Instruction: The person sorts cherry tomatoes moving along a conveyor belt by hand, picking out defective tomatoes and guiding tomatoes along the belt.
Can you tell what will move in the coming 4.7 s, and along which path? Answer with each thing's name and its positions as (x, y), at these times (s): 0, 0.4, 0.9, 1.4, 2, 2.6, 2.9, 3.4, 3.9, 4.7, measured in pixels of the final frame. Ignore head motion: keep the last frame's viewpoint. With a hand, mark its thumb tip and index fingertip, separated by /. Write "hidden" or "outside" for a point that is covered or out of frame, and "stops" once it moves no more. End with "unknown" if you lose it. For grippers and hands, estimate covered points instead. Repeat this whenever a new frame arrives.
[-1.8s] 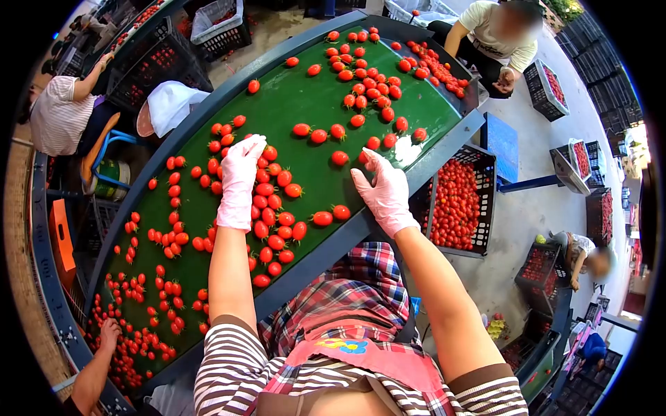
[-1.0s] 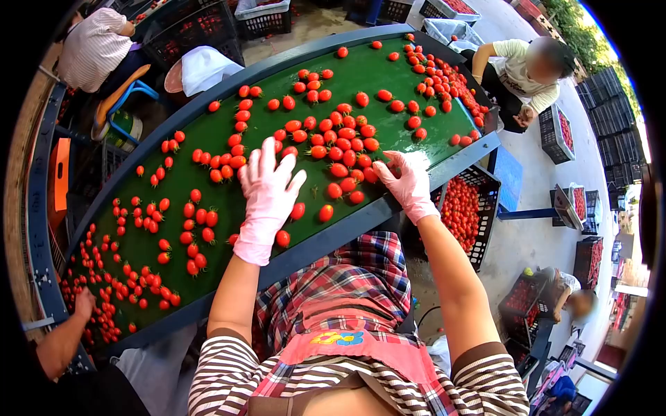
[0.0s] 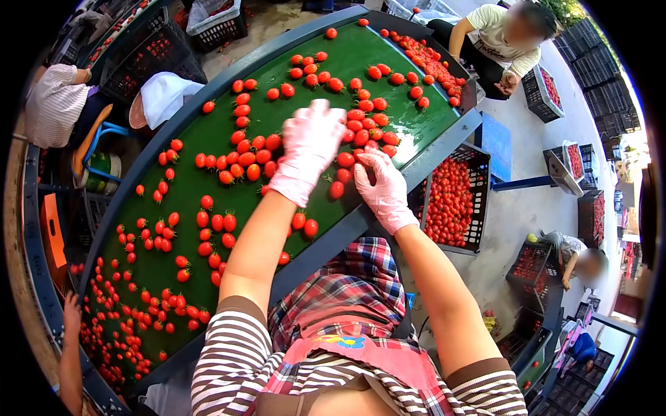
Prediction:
left hand: (339, 133)/(340, 117) (307, 65)/(299, 57) (336, 81)/(328, 64) (399, 76)/(393, 77) (434, 112)/(433, 93) (313, 109)/(301, 94) (360, 203)/(357, 169) (265, 230)/(227, 207) (242, 254)/(199, 239) (195, 165)/(174, 156)
right hand: (357, 168)/(361, 156) (384, 146)/(390, 139) (386, 143)/(390, 138) (391, 142)/(395, 138) (394, 149)/(397, 143) (396, 148)/(400, 145) (395, 149)/(399, 147) (393, 147)/(402, 135) (333, 187)/(341, 156) (348, 179)/(353, 177)

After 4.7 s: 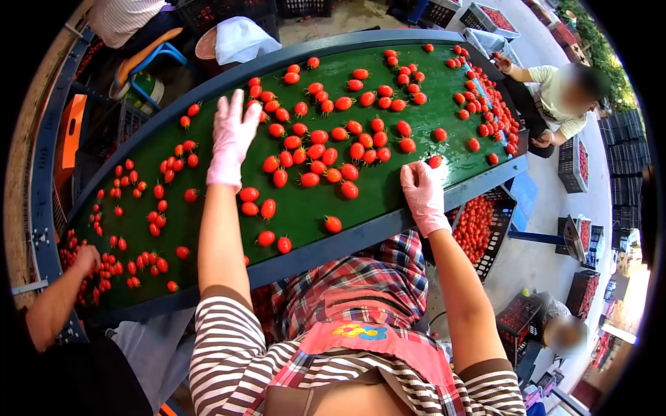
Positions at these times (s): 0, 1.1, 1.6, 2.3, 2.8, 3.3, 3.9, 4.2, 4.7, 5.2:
red cherry tomato: hidden (411, 164) (412, 161) (419, 157) (432, 161) (431, 162) (429, 160) (433, 156) hidden hidden
left hand: (257, 107)/(236, 91) (391, 121)/(378, 107) (407, 95)/(405, 75) (406, 148)/(400, 128) (364, 165)/(359, 136) (284, 136)/(264, 113) (410, 139)/(400, 102) (354, 176)/(348, 139) (282, 201)/(257, 166) (266, 188)/(240, 169)
right hand: (403, 170)/(407, 170) (403, 167)/(410, 156) (404, 165)/(410, 153) (409, 161)/(417, 150) (419, 162)/(431, 150) (421, 162)/(431, 150) (421, 159)/(430, 148) (422, 157)/(430, 151) (483, 179)/(483, 178) (438, 168)/(439, 161)

